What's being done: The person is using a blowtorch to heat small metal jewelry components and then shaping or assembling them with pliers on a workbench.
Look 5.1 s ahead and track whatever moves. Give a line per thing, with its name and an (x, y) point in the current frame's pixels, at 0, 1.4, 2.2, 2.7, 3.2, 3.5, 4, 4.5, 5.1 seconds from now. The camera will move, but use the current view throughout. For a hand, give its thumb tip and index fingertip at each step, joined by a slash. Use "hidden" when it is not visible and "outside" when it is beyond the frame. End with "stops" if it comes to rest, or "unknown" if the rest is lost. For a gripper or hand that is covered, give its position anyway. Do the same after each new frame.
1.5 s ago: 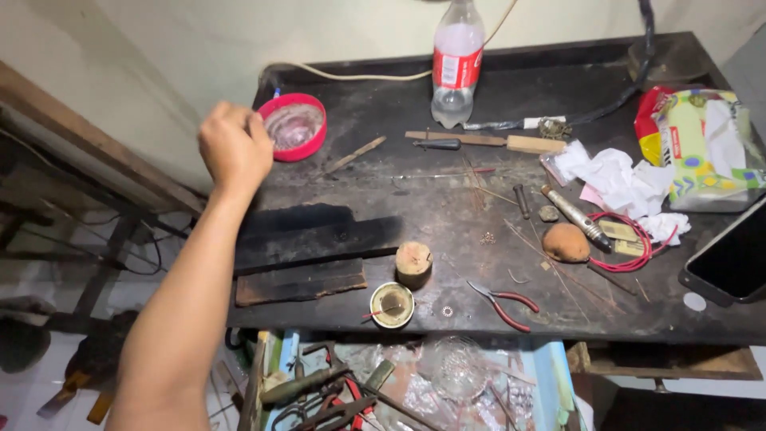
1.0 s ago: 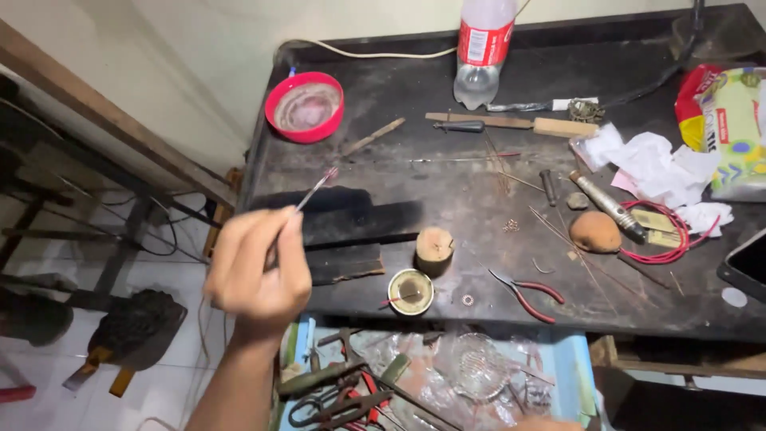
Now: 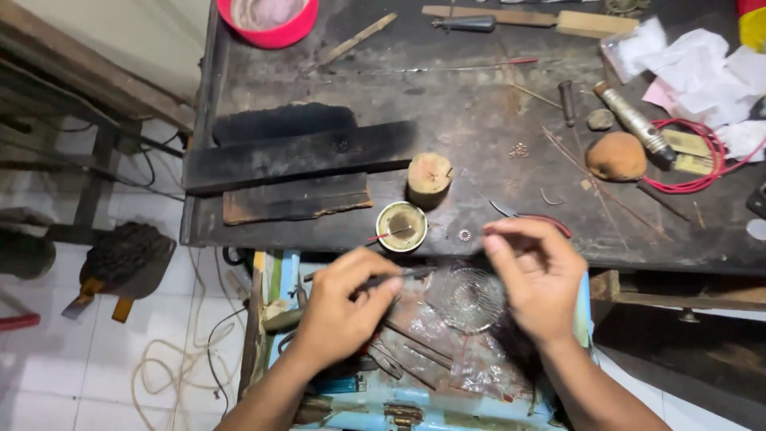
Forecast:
small reddish metal jewelry piece: (488, 232) (516, 225) (506, 240) (501, 245) (497, 250) (494, 250) (492, 254) (492, 257) (495, 261)
metal tweezers: (393, 277) hidden hidden hidden hidden hidden (443, 371) stops
dark metal snips with loop handles: hidden (438, 326) (471, 278) (462, 275) (459, 276) (454, 275) (450, 281) stops
left hand: (394, 293)/(398, 284) (399, 355)/(414, 320) (448, 330)/(466, 286) (442, 327)/(462, 281) (442, 323)/(460, 279) (437, 320)/(455, 278) (428, 323)/(450, 278) (430, 324)/(451, 279) (431, 329)/(455, 289)
right hand: (491, 248)/(499, 228) (519, 240)/(524, 219) (513, 256)/(513, 239) (506, 262)/(507, 245) (501, 265)/(503, 249) (499, 266)/(501, 250) (498, 269)/(499, 256) (498, 270)/(499, 258) (500, 275)/(507, 271)

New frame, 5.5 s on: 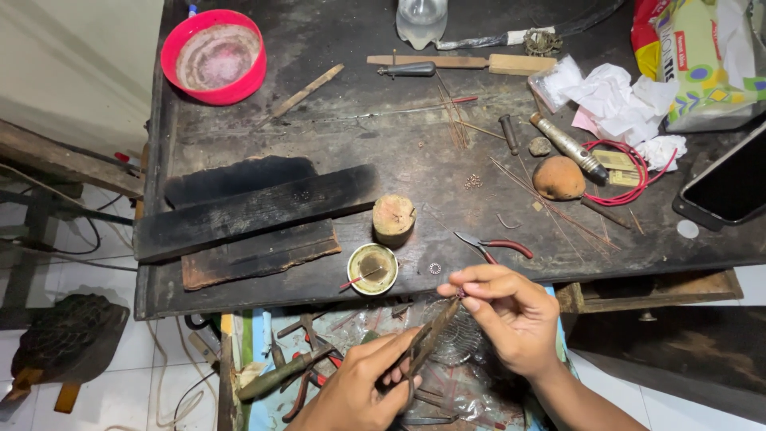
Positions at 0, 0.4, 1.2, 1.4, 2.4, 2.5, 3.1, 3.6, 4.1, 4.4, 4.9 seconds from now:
dark metal snips with loop handles: (425, 341) (428, 338) (426, 334) (425, 332) (425, 333) (426, 335) (391, 388) (332, 387) (373, 360) (322, 415) (322, 415)
crumpled white tissue: (610, 97) (610, 97) (610, 97) (610, 97) (610, 97) (610, 97) (610, 97) (610, 97) (610, 97) (610, 97) (632, 92)
left hand: (412, 382)/(433, 332) (413, 381)/(433, 326) (410, 373)/(425, 318) (410, 371)/(424, 317) (400, 369)/(425, 322) (403, 369)/(426, 325) (355, 415)/(375, 374) (307, 430)/(302, 401) (357, 392)/(352, 352) (412, 384)/(415, 346) (456, 365)/(461, 344)
right hand: (469, 307)/(470, 297) (473, 298)/(476, 277) (467, 304)/(477, 288) (468, 302)/(474, 291) (470, 308)/(481, 303) (470, 306)/(481, 303) (461, 334)/(467, 328) (435, 410)/(413, 399) (484, 321)/(478, 307) (627, 159)/(627, 147) (659, 137)/(666, 118)

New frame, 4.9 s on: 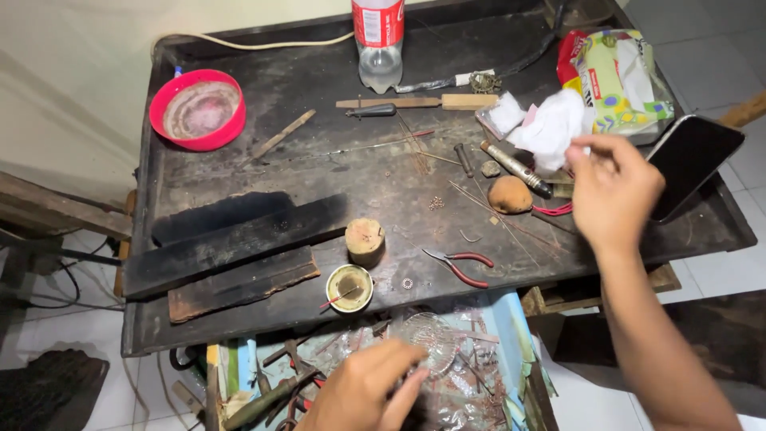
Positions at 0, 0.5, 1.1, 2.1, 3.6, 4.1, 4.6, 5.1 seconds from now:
crumpled white tissue: (552, 128) (422, 297) (424, 331) (403, 353) (482, 266) (509, 127) stops
left hand: (420, 374)/(423, 354) (428, 326)/(434, 305) (398, 350)/(417, 322) (391, 350)/(400, 327) (473, 268)/(478, 253) (428, 246)/(433, 214) (261, 425)/(265, 406) (363, 382)/(366, 370)
right hand: (570, 163)/(573, 148) (455, 331)/(451, 318) (432, 339)/(429, 327) (419, 349)/(411, 326) (517, 346)/(525, 321) (532, 350)/(532, 333) (421, 335)/(417, 317) (473, 258)/(477, 240)

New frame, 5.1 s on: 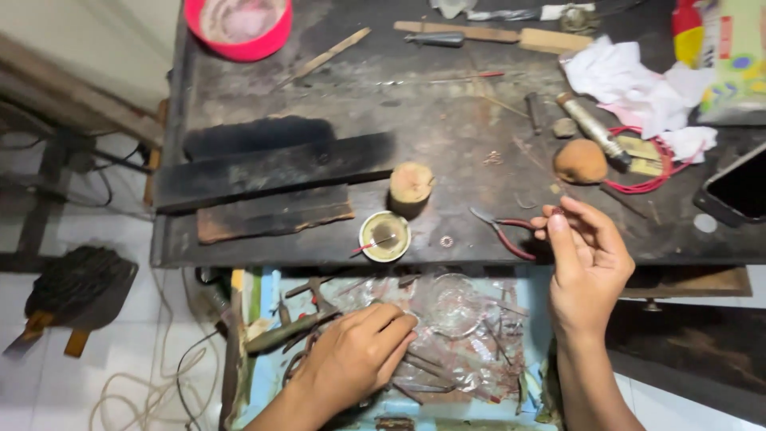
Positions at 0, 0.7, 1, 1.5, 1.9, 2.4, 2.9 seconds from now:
small reddish metal jewelry piece: hidden (537, 240) (537, 243) (543, 260) (520, 272) (461, 287) (455, 295)
thin copper wire: (468, 197) (468, 197) (495, 227) (440, 261) (390, 291) (411, 274) (417, 281)
left hand: (409, 336)/(414, 323) (507, 265)/(508, 224) (512, 268)/(516, 256) (520, 364)/(533, 353) (405, 283)/(412, 257) (426, 295)/(425, 269) (431, 299)/(424, 278)
right hand: (553, 223)/(561, 203) (538, 259)/(543, 235) (537, 261)/(542, 236) (540, 275)/(547, 250) (521, 284)/(521, 263) (464, 304)/(457, 283) (459, 309)/(455, 290)

